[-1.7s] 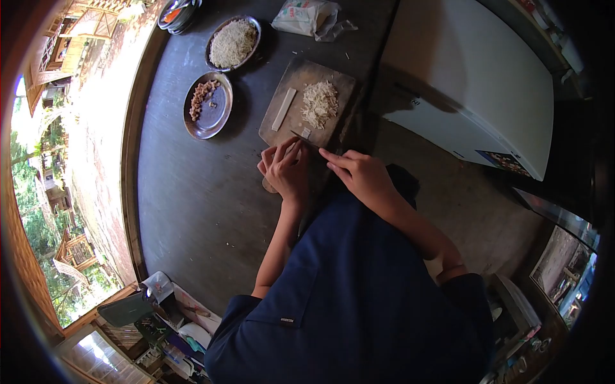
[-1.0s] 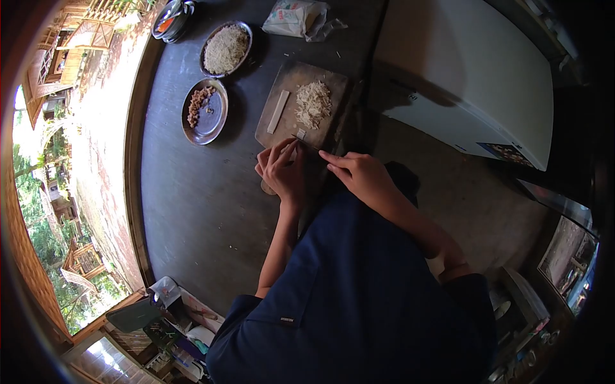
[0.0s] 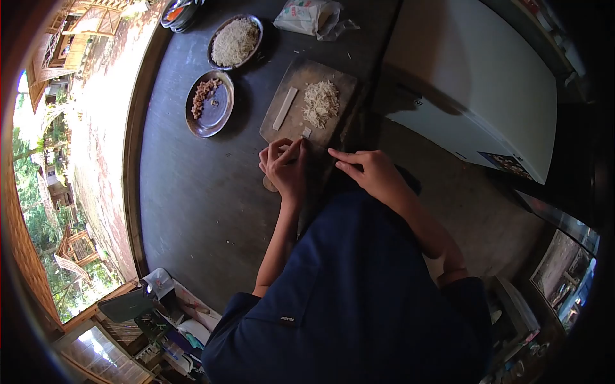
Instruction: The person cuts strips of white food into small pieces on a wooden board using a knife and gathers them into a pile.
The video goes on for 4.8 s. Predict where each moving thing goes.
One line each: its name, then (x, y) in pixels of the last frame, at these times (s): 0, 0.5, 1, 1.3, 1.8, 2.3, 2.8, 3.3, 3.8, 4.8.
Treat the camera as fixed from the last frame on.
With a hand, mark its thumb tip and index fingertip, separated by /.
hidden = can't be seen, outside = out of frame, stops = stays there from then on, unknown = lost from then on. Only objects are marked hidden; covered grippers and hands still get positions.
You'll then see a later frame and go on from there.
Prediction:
left hand: (303, 145)/(300, 140) (302, 146)/(300, 140) (302, 148)/(299, 140) (302, 148)/(300, 140) (303, 146)/(301, 139) (294, 144)/(288, 136) (279, 130)/(272, 119) (288, 111)/(283, 106) (288, 111)/(284, 108) (300, 103)/(294, 95)

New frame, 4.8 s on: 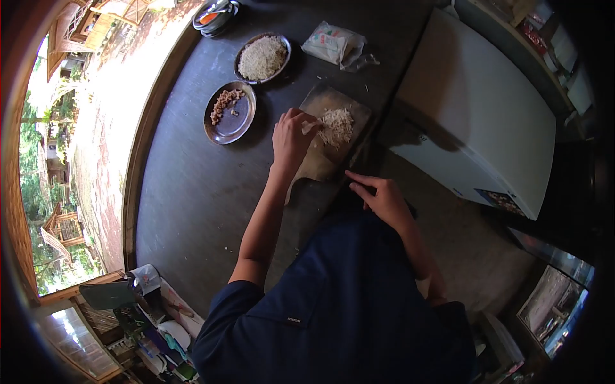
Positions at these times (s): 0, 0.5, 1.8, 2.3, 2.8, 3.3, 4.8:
small kitchen knife: (342, 170) (341, 169) (343, 168) (342, 167) (337, 163) (341, 168) (333, 162)
flat white food strip: (309, 128) (305, 130) (316, 163) stops
left hand: (317, 126)/(312, 118) (316, 128)/(313, 119) (321, 171)/(327, 159) (322, 172)/(328, 159) (331, 180)/(327, 157) (322, 174)/(328, 159) (324, 176)/(327, 159)
right hand: (351, 188)/(346, 172) (350, 187)/(344, 170) (357, 195)/(348, 173) (358, 196)/(345, 170) (351, 191)/(338, 164) (357, 197)/(344, 171) (349, 189)/(336, 164)

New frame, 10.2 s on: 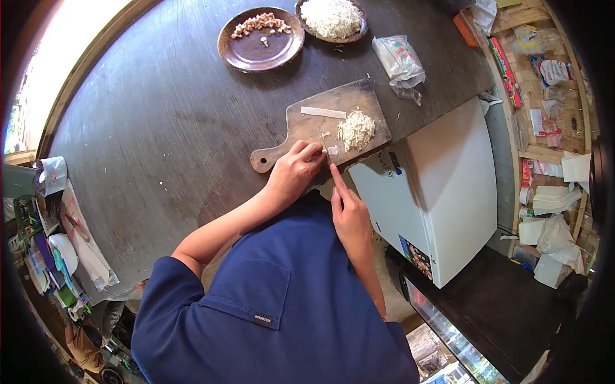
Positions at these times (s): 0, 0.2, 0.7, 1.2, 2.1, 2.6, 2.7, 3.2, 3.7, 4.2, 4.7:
right hand: (333, 192)/(334, 163) (331, 188)/(333, 160) (329, 181)/(331, 153) (329, 184)/(330, 156) (329, 188)/(331, 160) (331, 194)/(331, 167) (333, 200)/(333, 173) (331, 198)/(331, 172) (330, 198)/(330, 171) (336, 202)/(335, 177) (336, 185)/(333, 164)

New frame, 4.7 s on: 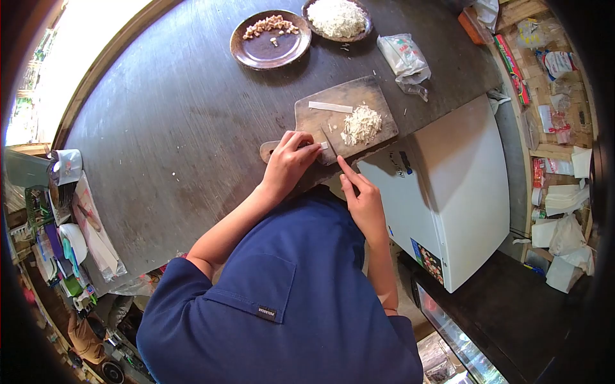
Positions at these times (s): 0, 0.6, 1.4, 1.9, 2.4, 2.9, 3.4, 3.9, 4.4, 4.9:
small kitchen knife: (336, 155) (355, 177) (352, 165) (350, 163) (348, 165) (349, 164) (348, 166) (349, 168) (348, 167) (343, 159)
flat white food strip: (323, 146) (339, 145) stops
left hand: (317, 154)/(320, 146) (333, 155)/(339, 146) (333, 154)/(341, 145) (332, 154)/(338, 147) stops
right hand: (343, 177)/(340, 156) (355, 190)/(366, 170) (356, 176)/(358, 174) (353, 174)/(356, 172) (351, 178)/(355, 175) (350, 174)/(353, 173) (351, 178)/(354, 176) (350, 180)/(354, 178) (350, 178)/(354, 176) (347, 172)/(351, 169)

